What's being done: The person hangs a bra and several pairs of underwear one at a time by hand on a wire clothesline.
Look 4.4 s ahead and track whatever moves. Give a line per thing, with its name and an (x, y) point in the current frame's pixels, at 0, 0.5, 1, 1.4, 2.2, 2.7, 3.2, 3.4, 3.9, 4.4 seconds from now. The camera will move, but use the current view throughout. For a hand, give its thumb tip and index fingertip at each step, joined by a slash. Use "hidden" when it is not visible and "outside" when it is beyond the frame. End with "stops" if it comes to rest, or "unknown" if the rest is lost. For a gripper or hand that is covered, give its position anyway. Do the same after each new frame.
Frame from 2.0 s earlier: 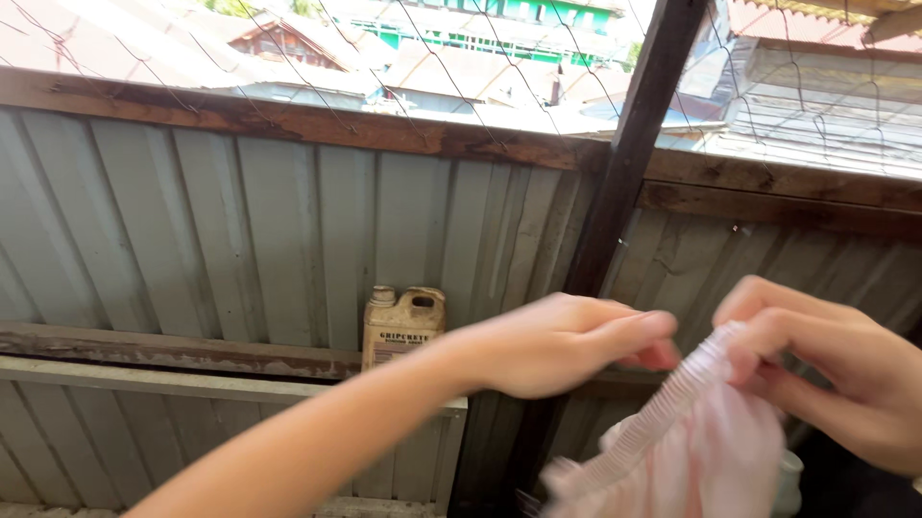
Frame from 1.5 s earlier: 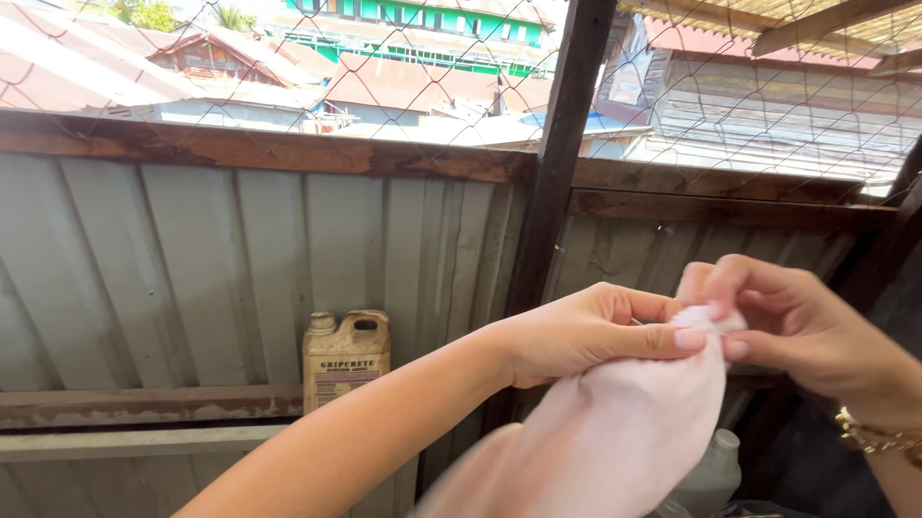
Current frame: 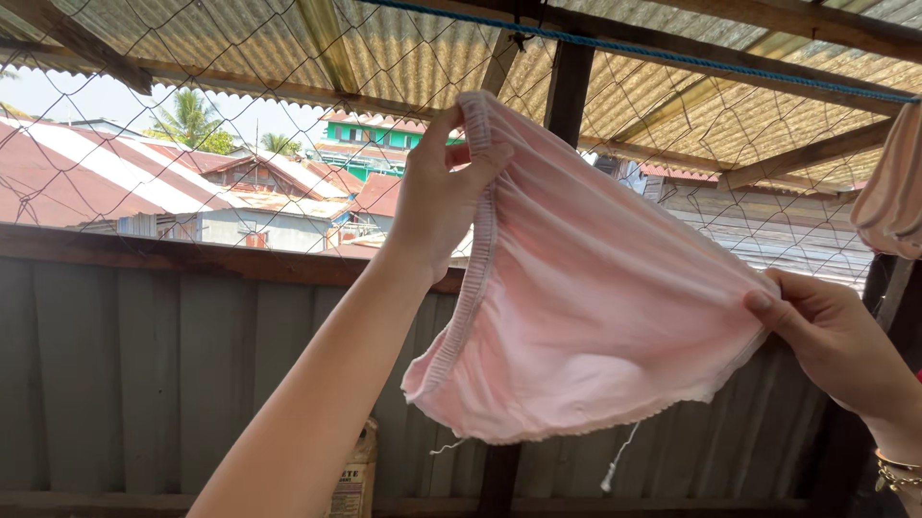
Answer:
pale pink underwear: (569, 295) (727, 145) (693, 146) (705, 148) (687, 152) (668, 155) (708, 151) (705, 157) (730, 154) (796, 149)
left hand: (500, 133)/(490, 118) outside (629, 15)/(613, 12) (622, 73)/(610, 86) (639, 70)/(624, 64) (609, 67)/(596, 74) (653, 65)/(635, 73) (671, 71)/(650, 76) (702, 81)/(685, 73) (749, 67)/(728, 63)
right hand: (759, 299)/(736, 311) (890, 86)/(898, 90) (820, 96)/(812, 90) (831, 63)/(831, 58) (842, 93)/(842, 97) (809, 112)/(802, 112) (839, 75)/(845, 75) (825, 86)/(825, 89) (838, 123)/(848, 114) outside

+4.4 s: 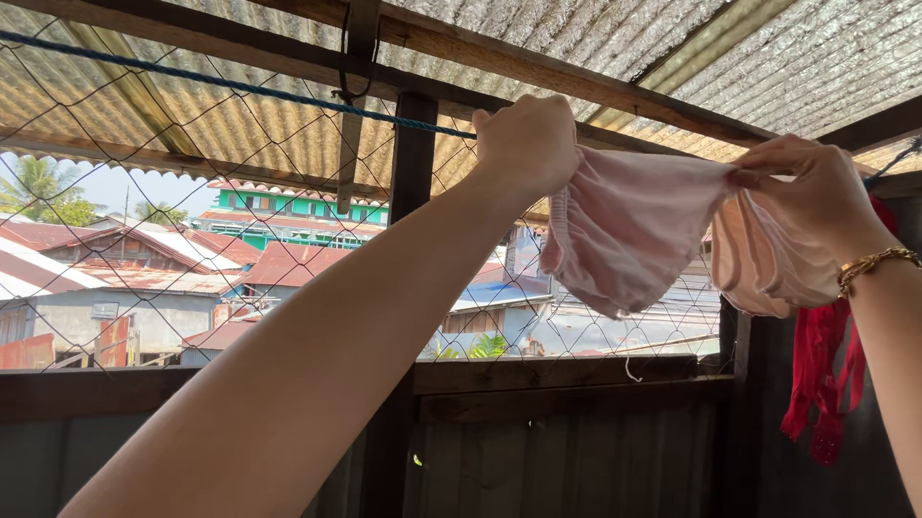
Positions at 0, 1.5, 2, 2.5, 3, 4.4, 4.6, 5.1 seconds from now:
left hand: (577, 149)/(559, 144) outside unknown
right hand: (738, 171)/(733, 166) outside unknown

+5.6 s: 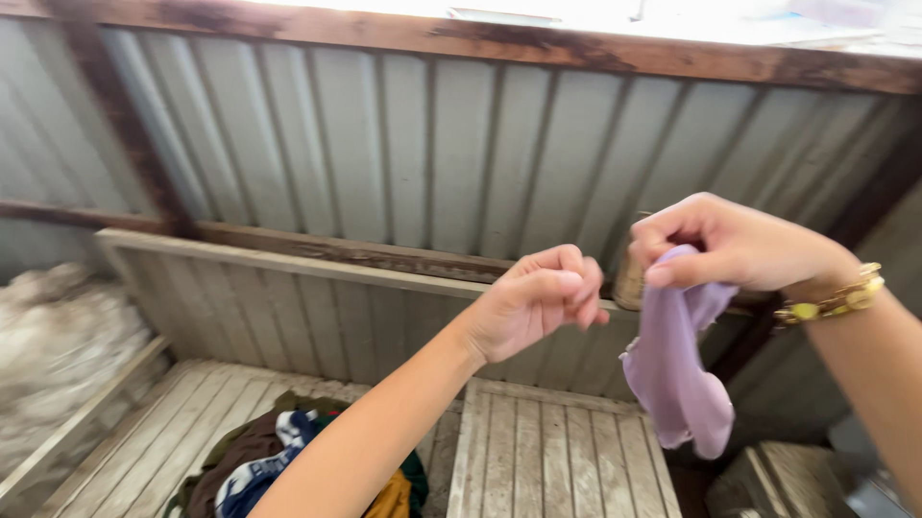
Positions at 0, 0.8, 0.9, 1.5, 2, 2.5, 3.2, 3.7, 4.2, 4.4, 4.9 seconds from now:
lilac underwear: (677, 353) (657, 306) (628, 279) (756, 255) (822, 275) (778, 280) (588, 216) (724, 234) (901, 345) (885, 320) (816, 231)
left hand: (578, 277)/(566, 293) (495, 255)/(441, 284) (483, 222)/(450, 239) (602, 188)/(605, 197) (656, 173)/(666, 179) (629, 164)/(638, 165) (691, 64)/(690, 60) (722, 13)/(721, 10) (914, 303)/(881, 274) outside/(908, 244) outside/(908, 39)
right hand: (642, 286)/(677, 273) (819, 289)/(851, 284) (812, 300)/(817, 268) outside/(912, 229) outside outside (774, 275)/(757, 267) (755, 318)/(727, 325) (872, 262)/(821, 277) outside/(865, 243) (790, 320)/(778, 310)

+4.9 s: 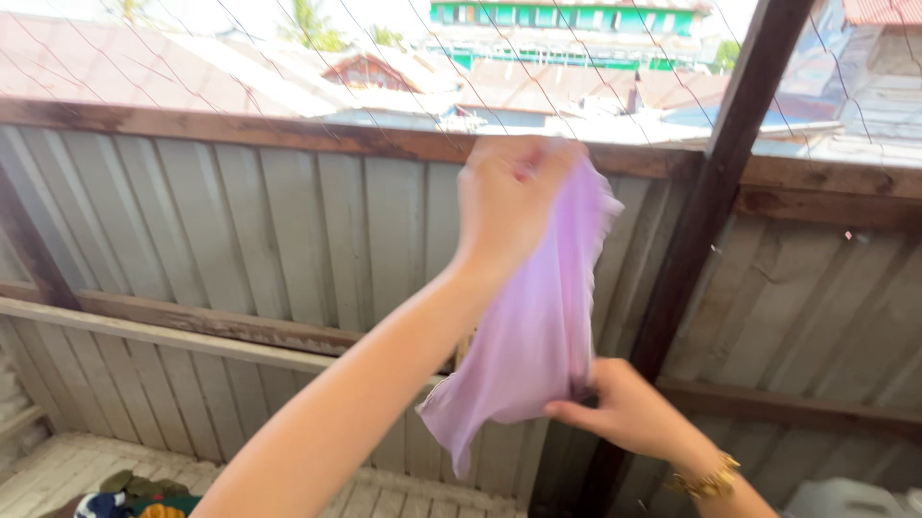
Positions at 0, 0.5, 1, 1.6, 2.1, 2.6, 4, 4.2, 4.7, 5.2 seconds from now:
lilac underwear: (536, 317) (618, 183) (704, 42) outside outside outside outside outside outside outside
left hand: (572, 148)/(552, 147) outside outside outside outside outside outside outside outside outside
right hand: (554, 411)/(552, 399) (785, 119)/(753, 147) (903, 27)/(866, 27) outside outside outside outside outside outside outside

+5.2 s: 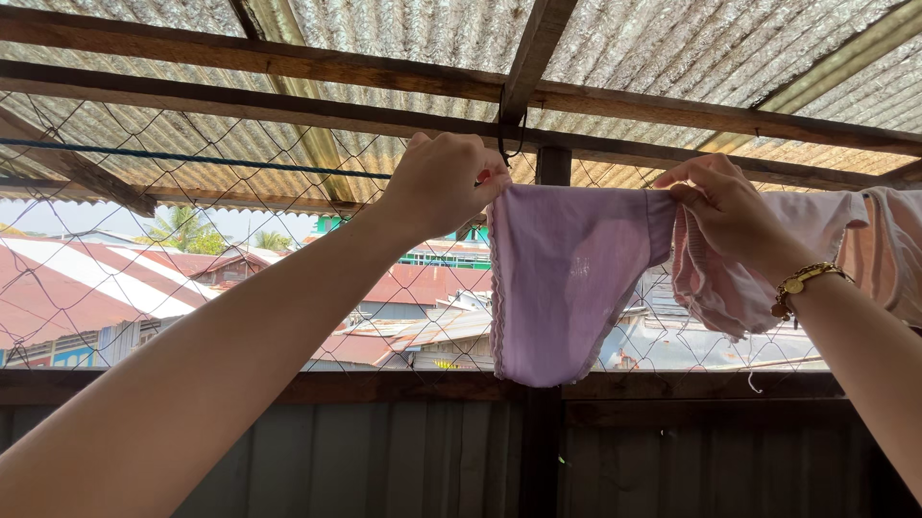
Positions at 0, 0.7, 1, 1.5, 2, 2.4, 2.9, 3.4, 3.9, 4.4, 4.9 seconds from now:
lilac underwear: (569, 273) (572, 270) (567, 271) (575, 282) (618, 278) stops
left hand: (506, 184)/(493, 188) (504, 187)/(492, 192) (507, 184)/(493, 191) (518, 183)/(501, 191) (456, 171)/(446, 166) outside outside outside outside outside outside
right hand: (673, 190)/(666, 190) (670, 190)/(683, 204) (672, 198)/(695, 201) (672, 202)/(665, 205) (647, 170)/(627, 196) outside outside outside outside outside outside

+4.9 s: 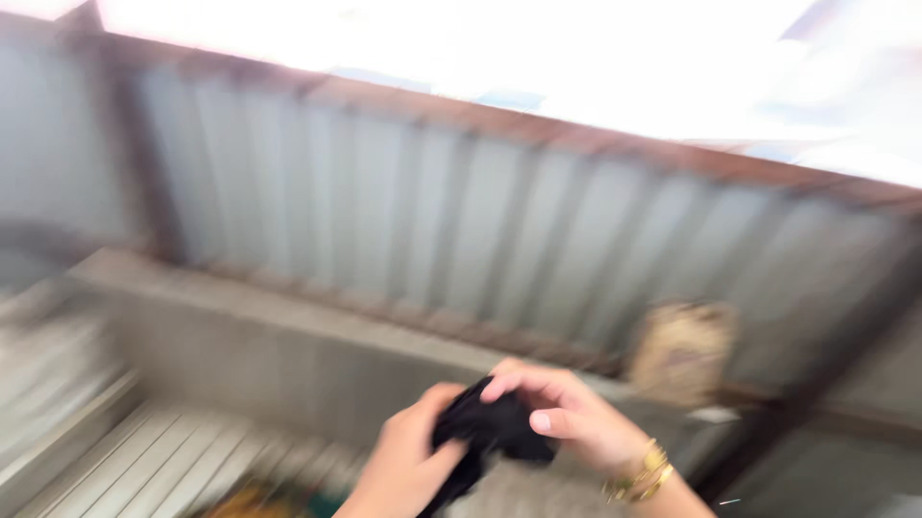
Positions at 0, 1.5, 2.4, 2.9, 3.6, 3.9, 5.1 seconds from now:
black underwear: (487, 432) outside outside (912, 241) (815, 306) (857, 252) (908, 133)
left hand: (462, 439)/(466, 402) (837, 81)/(910, 40) (637, 129)/(714, 139) (696, 67)/(661, 92) (629, 91)/(611, 88) (642, 66)/(621, 65) outside
right hand: (529, 420)/(496, 405) outside outside outside outside outside (859, 223)/(914, 130)

